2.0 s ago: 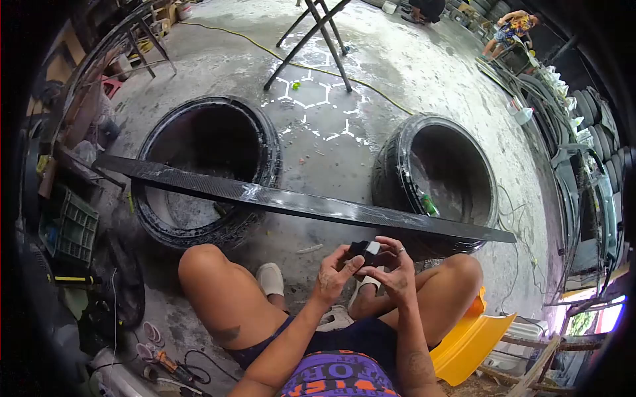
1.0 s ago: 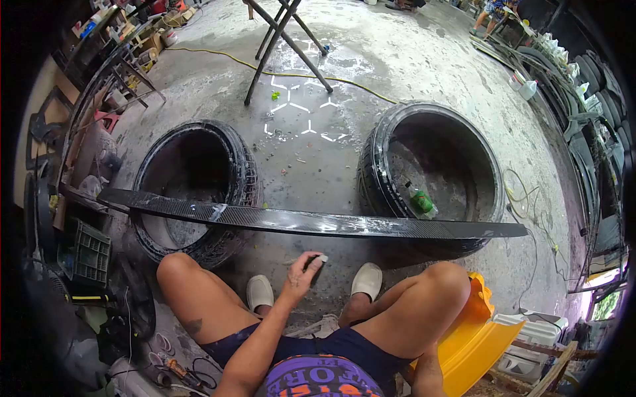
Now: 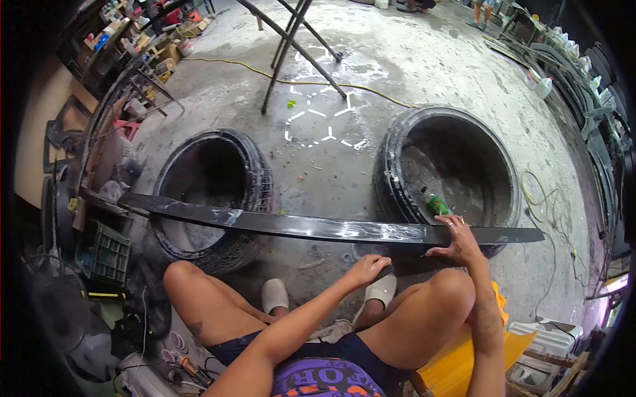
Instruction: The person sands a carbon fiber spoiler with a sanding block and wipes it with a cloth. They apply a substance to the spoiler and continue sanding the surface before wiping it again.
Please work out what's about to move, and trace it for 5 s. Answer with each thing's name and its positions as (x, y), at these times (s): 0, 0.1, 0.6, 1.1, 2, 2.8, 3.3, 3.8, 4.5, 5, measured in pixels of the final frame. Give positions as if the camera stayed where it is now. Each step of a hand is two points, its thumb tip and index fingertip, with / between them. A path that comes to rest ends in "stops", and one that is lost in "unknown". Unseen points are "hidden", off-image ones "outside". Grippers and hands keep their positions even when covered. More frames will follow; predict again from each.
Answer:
long black carbon fiber spoiler: (328, 229) (326, 229) (322, 236) (328, 242) (316, 238) (303, 239) (300, 240) (298, 235) (299, 236) (296, 241)
small black sanding block with sandpaper: (384, 270) (352, 250) hidden hidden hidden hidden hidden (195, 214) (212, 201) (214, 201)
left hand: (391, 259)/(384, 264) (360, 249)/(349, 254) (383, 224)/(377, 224) (389, 220)/(384, 219) (262, 206)/(258, 210) (265, 213)/(261, 217) (238, 213)/(234, 218) (213, 211)/(210, 217) (222, 196)/(215, 202) (224, 192)/(218, 204)
right hand: (430, 252)/(439, 220) (434, 249)/(437, 222) (432, 249)/(440, 227) (438, 248)/(440, 227) (441, 248)/(440, 227) (445, 249)/(444, 228) (449, 251)/(449, 228) (444, 247)/(446, 227) (443, 238)/(441, 226) (442, 248)/(445, 228)

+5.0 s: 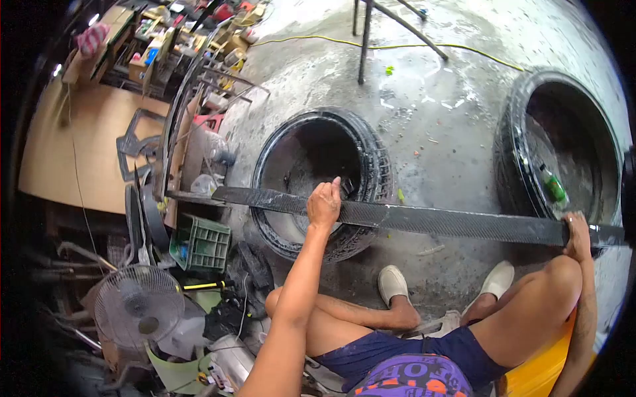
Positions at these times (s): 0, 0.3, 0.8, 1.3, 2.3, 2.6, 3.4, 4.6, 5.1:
long black carbon fiber spoiler: (409, 219) (416, 218) (413, 219) (410, 221) (448, 223) (469, 226) (405, 211) hidden hidden
left hand: (338, 182)/(332, 195) (335, 176)/(328, 196) (387, 185)/(382, 192) (365, 183)/(359, 197) (428, 195)/(422, 200) (531, 209)/(523, 211) (400, 187)/(399, 190) unknown
right hand: (560, 243)/(566, 220) (561, 245)/(564, 220) (558, 243)/(565, 220) (558, 244)/(565, 221) (560, 246)/(564, 221) (559, 245)/(564, 222) (563, 228)/(568, 210) unknown

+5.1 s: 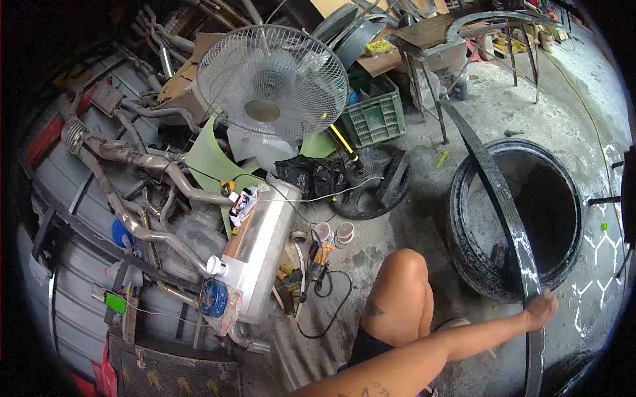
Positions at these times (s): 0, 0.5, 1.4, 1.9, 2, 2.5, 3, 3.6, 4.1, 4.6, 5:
long black carbon fiber spoiler: hidden hidden (520, 322) (520, 315) (520, 312) (520, 322) (521, 324) (527, 347) (529, 377) (529, 383) (533, 376)
small black sanding block with sandpaper: hidden hidden (523, 255) (512, 235) (527, 275) (534, 302) (533, 268) (548, 314) (548, 370) (549, 371) (549, 317)

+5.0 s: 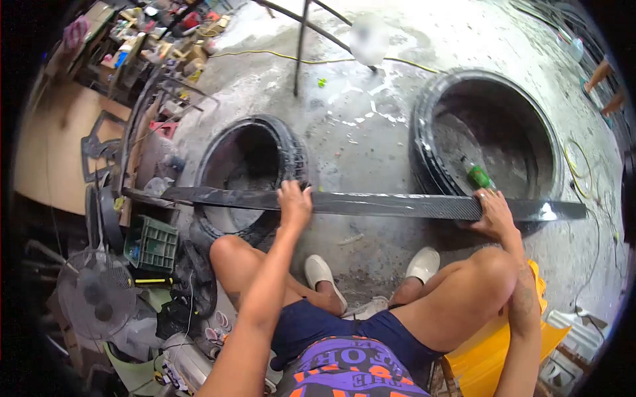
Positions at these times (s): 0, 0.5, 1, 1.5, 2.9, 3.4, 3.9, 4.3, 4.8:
long black carbon fiber spoiler: (368, 204) (342, 203) (356, 196) (369, 197) (353, 196) (332, 195) (327, 194) (326, 192) (335, 194)
small black sanding block with sandpaper: (302, 187) (259, 208) (259, 177) (424, 192) (269, 170) (243, 167) (233, 169) (234, 172) (261, 171)
left hand: (311, 190)/(303, 185) (243, 197)/(251, 200) (261, 172)/(256, 176) (431, 194)/(419, 191) (288, 164)/(280, 167) (258, 162)/(253, 165) (244, 161)/(237, 166) (245, 165)/(241, 171) (273, 167)/(268, 171)
right hand: (464, 225)/(476, 198) (468, 231)/(484, 198) (468, 229)/(478, 202) (467, 226)/(477, 204) (470, 224)/(478, 203) stops

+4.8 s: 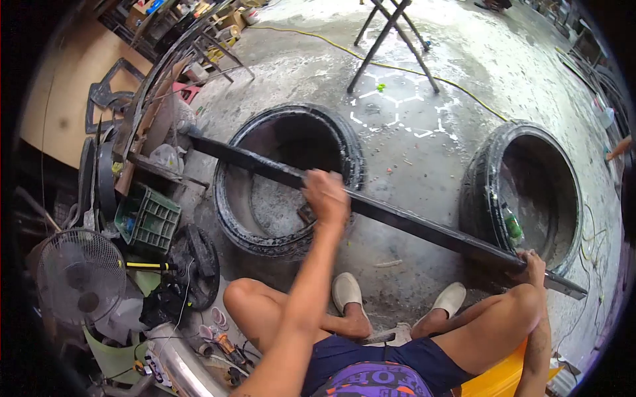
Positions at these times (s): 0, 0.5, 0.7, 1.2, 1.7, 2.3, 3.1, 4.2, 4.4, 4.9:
long black carbon fiber spoiler: (386, 214) (412, 226) (415, 227) (433, 234) (430, 232) (444, 234) (437, 236) (392, 228) (391, 227) (381, 218)
small black sanding block with sandpaper: (328, 180) hidden hidden hidden hidden (371, 197) hidden hidden (314, 207) (309, 203)
left hand: (345, 179)/(336, 181) (376, 192)/(367, 191) (495, 245)/(489, 239) (519, 255)/(514, 251) (489, 239)/(485, 232) (384, 196)/(372, 197) (515, 263)/(511, 257) (420, 238)/(408, 225) (329, 200)/(320, 207) (327, 198)/(315, 201)

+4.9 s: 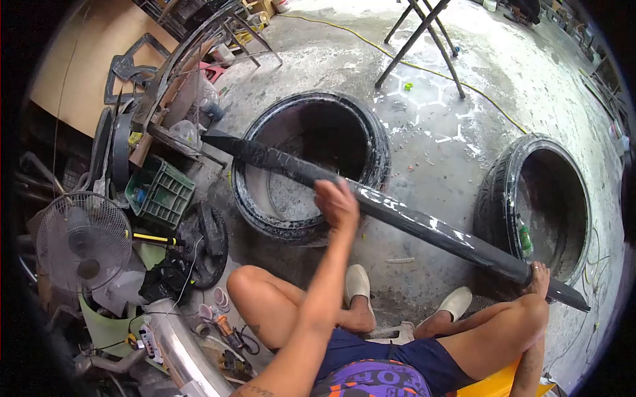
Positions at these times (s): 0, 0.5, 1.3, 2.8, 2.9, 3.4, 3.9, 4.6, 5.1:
long black carbon fiber spoiler: (397, 214) (407, 227) (426, 235) (442, 244) (434, 240) (424, 237) (408, 229) (394, 218) (391, 215)
small black sanding block with sandpaper: (334, 189) (343, 190) (360, 193) hidden (489, 256) (481, 256) (449, 243) (320, 192) (316, 193)
left hand: (352, 185)/(339, 187) (393, 205)/(382, 200) (373, 196)/(364, 196) (479, 251)/(472, 253) (504, 268)/(498, 269) (501, 262)/(494, 264) (467, 238)/(460, 243) (352, 173)/(351, 180) (349, 173)/(349, 179)

